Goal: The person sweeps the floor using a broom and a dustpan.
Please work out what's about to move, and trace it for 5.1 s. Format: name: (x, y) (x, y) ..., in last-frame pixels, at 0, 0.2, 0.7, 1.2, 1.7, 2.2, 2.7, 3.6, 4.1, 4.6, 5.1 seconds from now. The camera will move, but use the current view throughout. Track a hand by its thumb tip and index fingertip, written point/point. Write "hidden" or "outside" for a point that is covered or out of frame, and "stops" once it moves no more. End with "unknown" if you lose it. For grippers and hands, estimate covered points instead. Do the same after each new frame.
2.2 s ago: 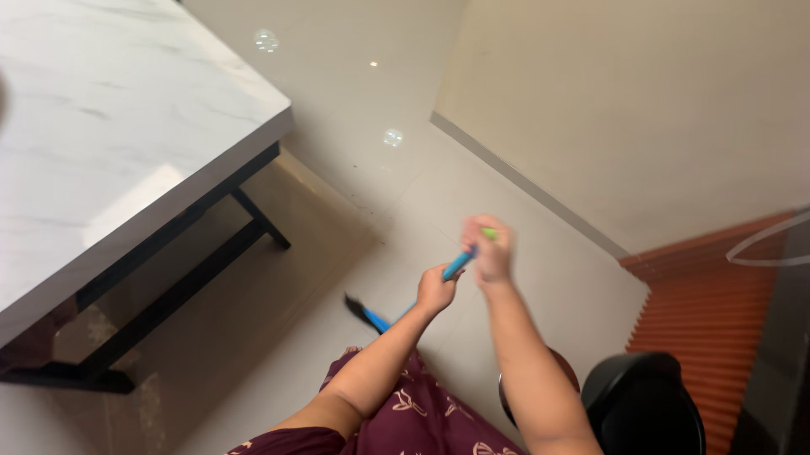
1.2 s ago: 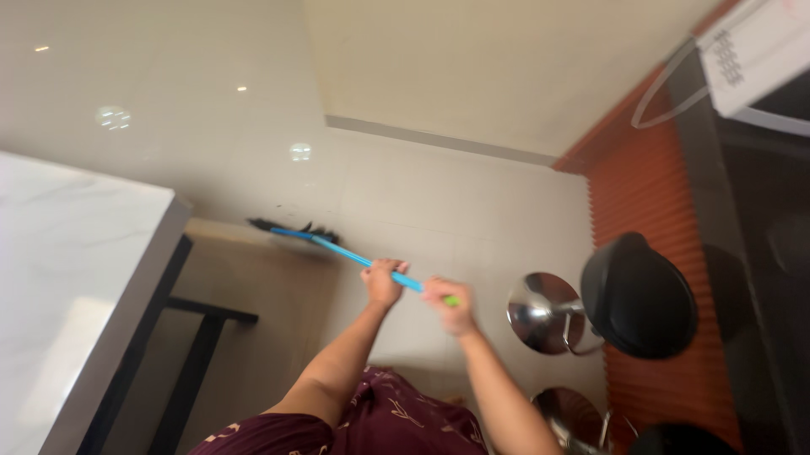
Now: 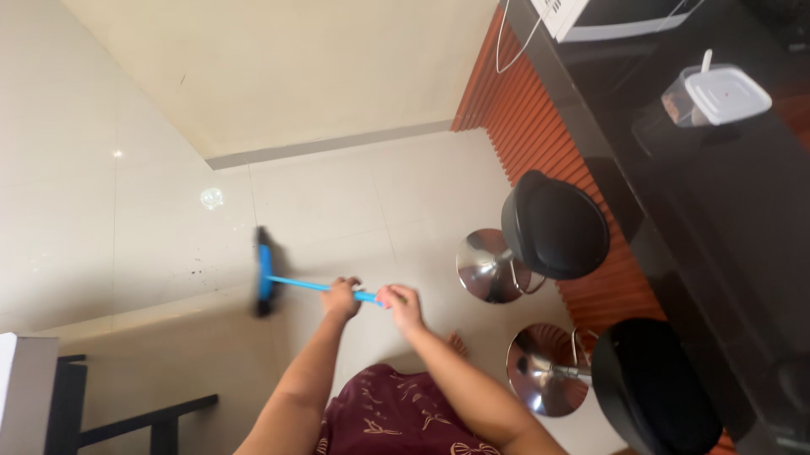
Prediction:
blue broom with green handle tip: (316, 287) (335, 263) (514, 184) (386, 215) (496, 141) (482, 123) (356, 141) (470, 73) (345, 127) (494, 46) (468, 75)
left hand: (363, 292)/(358, 284) (395, 263)/(388, 256) (509, 209)/(510, 206) (420, 224)/(414, 218) (533, 160)/(532, 156) (487, 154)/(483, 154) (402, 154)/(394, 155) (462, 92)/(465, 91) (373, 137)/(371, 139) (526, 77)/(523, 77) (479, 107)/(477, 104)
right hand: (384, 289)/(380, 301) (428, 252)/(424, 265) (483, 195)/(491, 202) (450, 197)/(456, 213) (572, 103)/(570, 126) (471, 124)/(481, 139) (430, 121)/(432, 135) (443, 69)/(454, 79) (389, 88)/(399, 102) (523, 1)/(524, 24) (471, 75)/(485, 86)

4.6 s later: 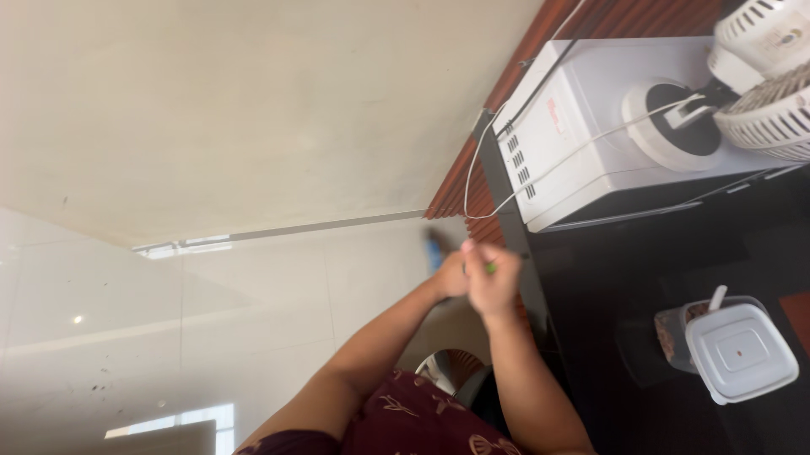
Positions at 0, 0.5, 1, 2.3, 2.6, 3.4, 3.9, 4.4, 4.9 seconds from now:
blue broom with green handle tip: (438, 259) (413, 259) (276, 288) (180, 299) (57, 310) outside outside (22, 404) (47, 312)
left hand: (483, 283)/(482, 278) (430, 283)/(428, 277) (333, 279)/(325, 287) (244, 284)/(238, 283) (144, 294)/(132, 297) (81, 395)/(66, 399) (29, 269)/(16, 271) (35, 340)/(36, 349) (65, 264)/(56, 259)
right hand: (469, 246)/(470, 273) (405, 292)/(423, 305) (344, 278)/(351, 295) (228, 280)/(237, 291) (95, 326)/(107, 324) (1, 397)/(27, 390) outside outside outside

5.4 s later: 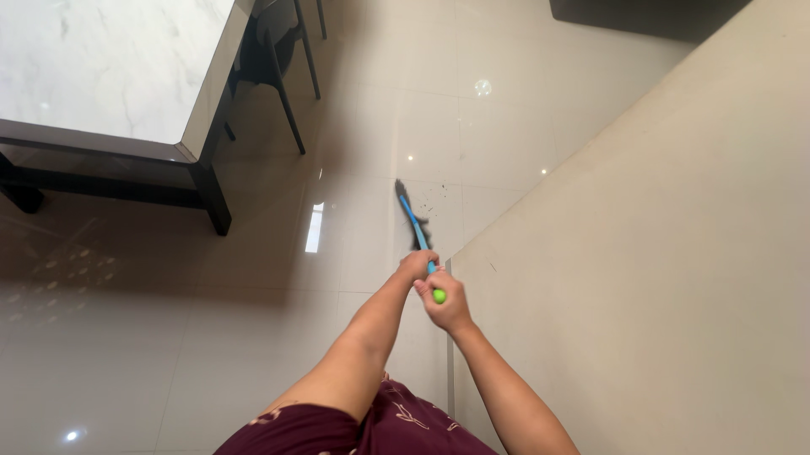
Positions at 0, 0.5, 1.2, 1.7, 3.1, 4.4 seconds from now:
blue broom with green handle tip: (423, 243) (391, 325) (411, 243) (375, 178) (359, 154) (485, 148)
left hand: (440, 275)/(439, 265) (446, 295)/(439, 301) (451, 266)/(453, 258) (402, 222)/(398, 215) (395, 201)/(390, 194) (489, 188)/(493, 177)
right hand: (419, 281)/(429, 291) (449, 252)/(458, 269) (433, 241)/(439, 257) (367, 204)/(379, 217) (365, 161)/(373, 178) (475, 168)/(479, 175)

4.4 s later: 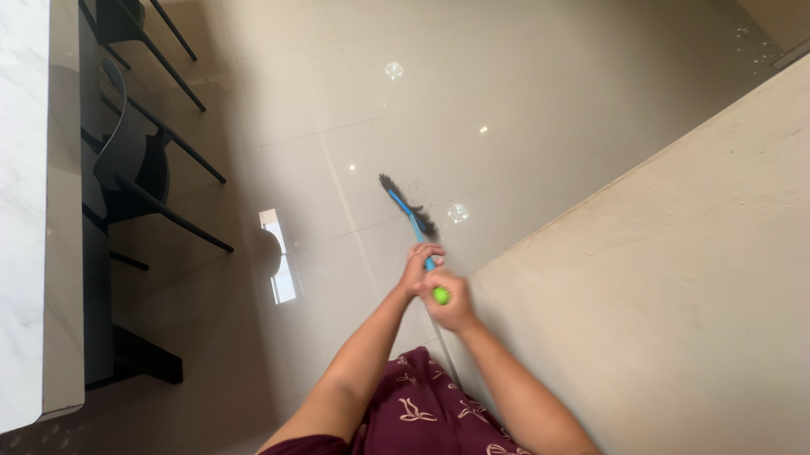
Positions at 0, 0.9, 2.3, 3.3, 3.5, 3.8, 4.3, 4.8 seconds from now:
blue broom with green handle tip: (421, 238) (425, 243) (311, 240) (240, 202) (317, 177) (401, 146) (417, 185) (449, 164)
left hand: (442, 264)/(442, 252) (445, 264)/(449, 248) (365, 242)/(372, 230) (286, 217)/(291, 210) (357, 199)/(365, 189) (431, 179)/(436, 167) (461, 188)/(461, 190) (449, 198)/(450, 192)
right hand: (420, 286)/(428, 294) (427, 274)/(427, 280) (341, 215)/(343, 232) (283, 201)/(283, 210) (363, 166)/(361, 182) (410, 144)/(415, 159) (481, 127)/(482, 149) (402, 194)/(419, 197)

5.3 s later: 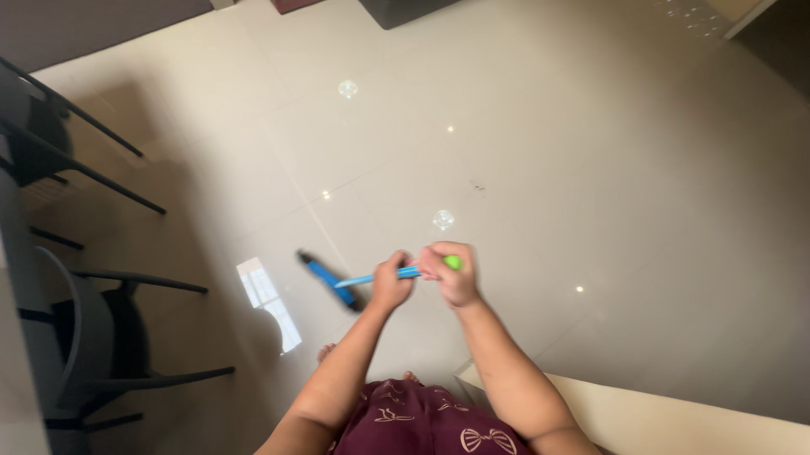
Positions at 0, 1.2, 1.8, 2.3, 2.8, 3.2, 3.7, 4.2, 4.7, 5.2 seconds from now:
blue broom with green handle tip: (370, 278) (311, 209) (255, 224) (351, 179) (327, 254) (343, 249) (364, 228) (295, 185) (129, 258) (279, 153)
left hand: (414, 265)/(408, 264) (344, 235)/(349, 234) (296, 231)/(302, 221) (380, 220)/(376, 210) (394, 250)/(382, 256) (399, 246)/(383, 246) (415, 253)/(413, 251) (338, 221)/(333, 214) (199, 267)/(179, 252) (323, 156)/(318, 142)
right hand: (426, 251)/(430, 271) (290, 230)/(310, 239) (301, 219)/(300, 226) (326, 204)/(339, 212) (387, 189)/(392, 206) (402, 181)/(396, 204) (377, 213)/(386, 230) (266, 219)/(288, 229) (168, 272)/(175, 274) (305, 130)/(309, 141)

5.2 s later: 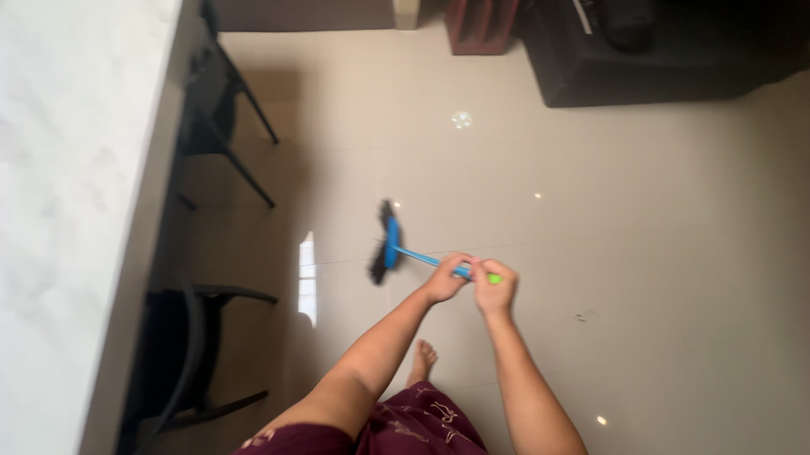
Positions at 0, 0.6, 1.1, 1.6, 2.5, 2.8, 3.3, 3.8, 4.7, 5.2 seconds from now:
blue broom with green handle tip: (433, 262) (445, 207) (209, 236) (341, 176) (255, 131) (341, 110) (438, 109) (307, 124) (215, 246) (259, 255)
dark plastic dining chair: (177, 354) (177, 354) (177, 354) (177, 354) (177, 354) (177, 354) (177, 354) (177, 354) (200, 347) (217, 347)
left hand: (472, 278)/(475, 262) (463, 236)/(461, 236) (260, 233)/(255, 231) (386, 175)/(392, 171) (303, 143)/(296, 130) (384, 117)/(379, 106) (427, 117)/(432, 120) (316, 157)/(291, 148) (207, 300)/(212, 313) (219, 308)/(226, 328)
right hand: (478, 262)/(475, 274) (421, 226)/(446, 235) (254, 218)/(257, 222) (359, 122)/(365, 138) (290, 137)/(293, 141) (368, 84)/(370, 91) (382, 103)/(398, 106) (295, 46)/(317, 64) (197, 238)/(206, 232) (254, 241)/(252, 244)

